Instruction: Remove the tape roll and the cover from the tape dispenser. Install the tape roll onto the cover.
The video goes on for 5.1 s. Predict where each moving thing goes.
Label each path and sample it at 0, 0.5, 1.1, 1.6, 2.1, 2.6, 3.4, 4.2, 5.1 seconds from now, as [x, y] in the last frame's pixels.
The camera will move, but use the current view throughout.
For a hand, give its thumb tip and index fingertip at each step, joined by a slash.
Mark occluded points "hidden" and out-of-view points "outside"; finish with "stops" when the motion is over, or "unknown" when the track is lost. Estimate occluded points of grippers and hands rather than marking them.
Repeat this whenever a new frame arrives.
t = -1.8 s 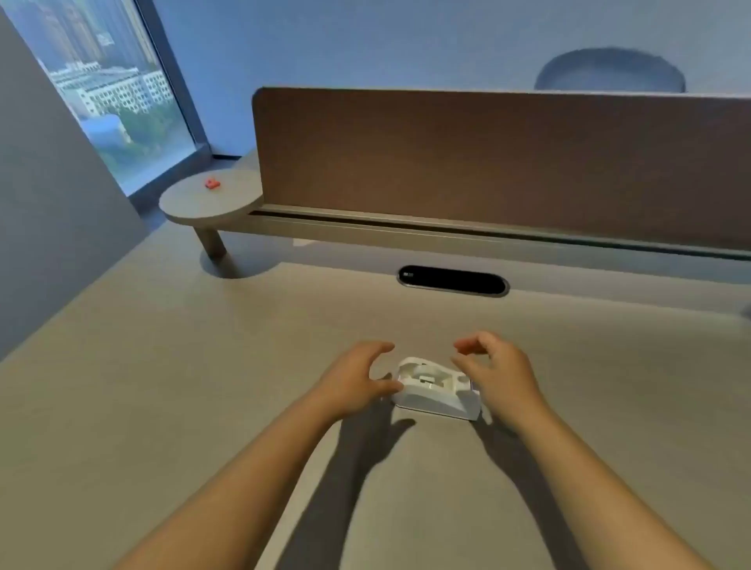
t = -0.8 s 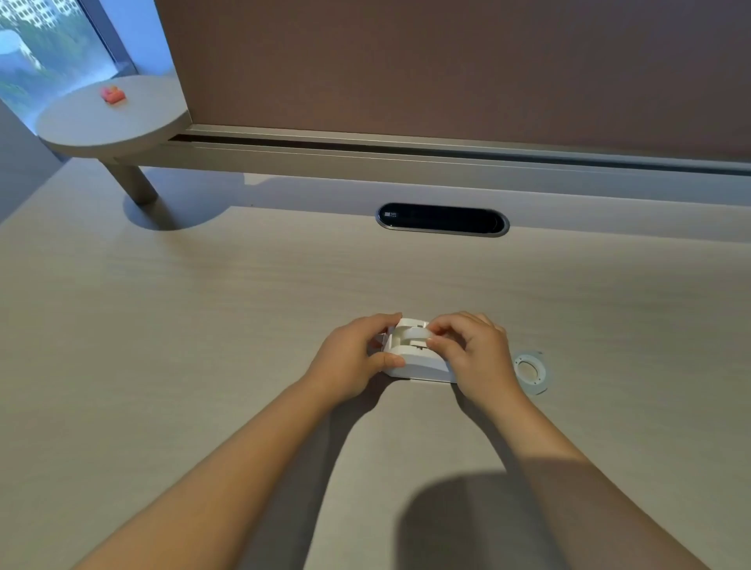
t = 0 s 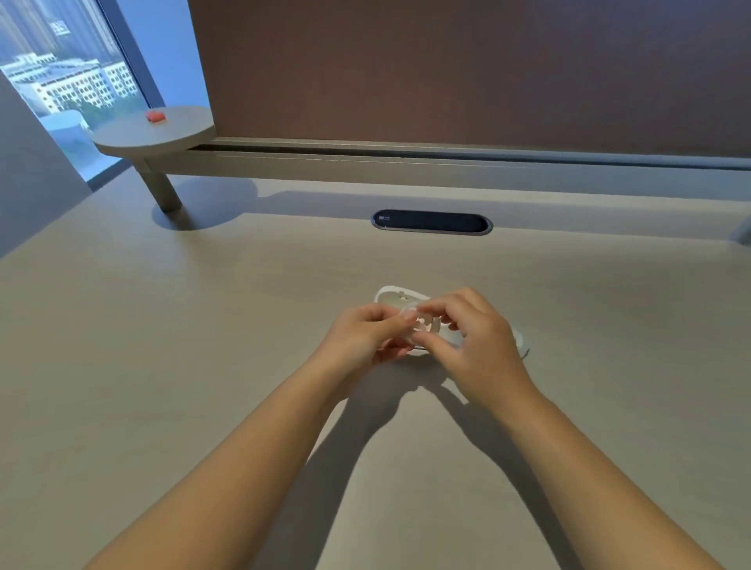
thin, nearly empty tape roll: [420, 322] [405, 419] [422, 393] stops
small white square spindle cover: [426, 323] [415, 416] [473, 369] [558, 370] [578, 378] [474, 360] [454, 361] [448, 383] [437, 368]
full translucent tape roll: [520, 343] [520, 343] [520, 343] [520, 343] [521, 346] [455, 357] [445, 352] [448, 371] [438, 362]
left hand: [418, 310]/[419, 326] [409, 376]/[409, 402] [418, 364]/[417, 360] [480, 358]/[488, 330] [513, 348]/[507, 341] [445, 350]/[470, 346] [432, 343]/[446, 366] [443, 361]/[453, 366] [430, 346]/[440, 356]
right hand: [407, 324]/[408, 309] [397, 402]/[413, 379] [466, 357]/[469, 342] [562, 366]/[563, 339] [571, 371]/[577, 358] [474, 349]/[473, 326] [453, 351]/[452, 332] [447, 363]/[450, 361] [458, 342]/[439, 355]

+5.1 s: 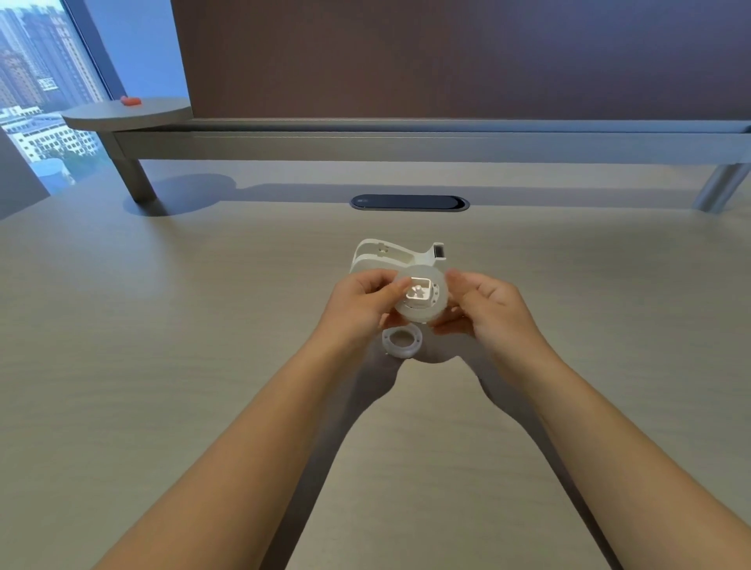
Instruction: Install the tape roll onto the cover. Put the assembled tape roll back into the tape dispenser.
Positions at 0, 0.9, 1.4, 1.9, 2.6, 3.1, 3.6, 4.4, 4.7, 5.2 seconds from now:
small white square spindle cover: [419, 290] [414, 305] [386, 240] [381, 241] [382, 257] stops
full translucent tape roll: [420, 293] [413, 301] [387, 235] [382, 238] [383, 251] stops
left hand: [411, 277]/[422, 282] [404, 293]/[414, 293] [377, 224]/[385, 219] [379, 224]/[380, 220] [376, 231]/[384, 238] [371, 238]/[377, 228] [370, 237]/[376, 231] [392, 255]/[377, 232] stops
right hand: [439, 267]/[420, 282] [418, 301]/[414, 292] [406, 242]/[411, 211] [398, 267]/[402, 235] [399, 268]/[403, 241] [399, 231]/[400, 228] [402, 234]/[402, 239] [420, 213]/[446, 234] [446, 233]/[467, 241] [439, 255]/[456, 266]

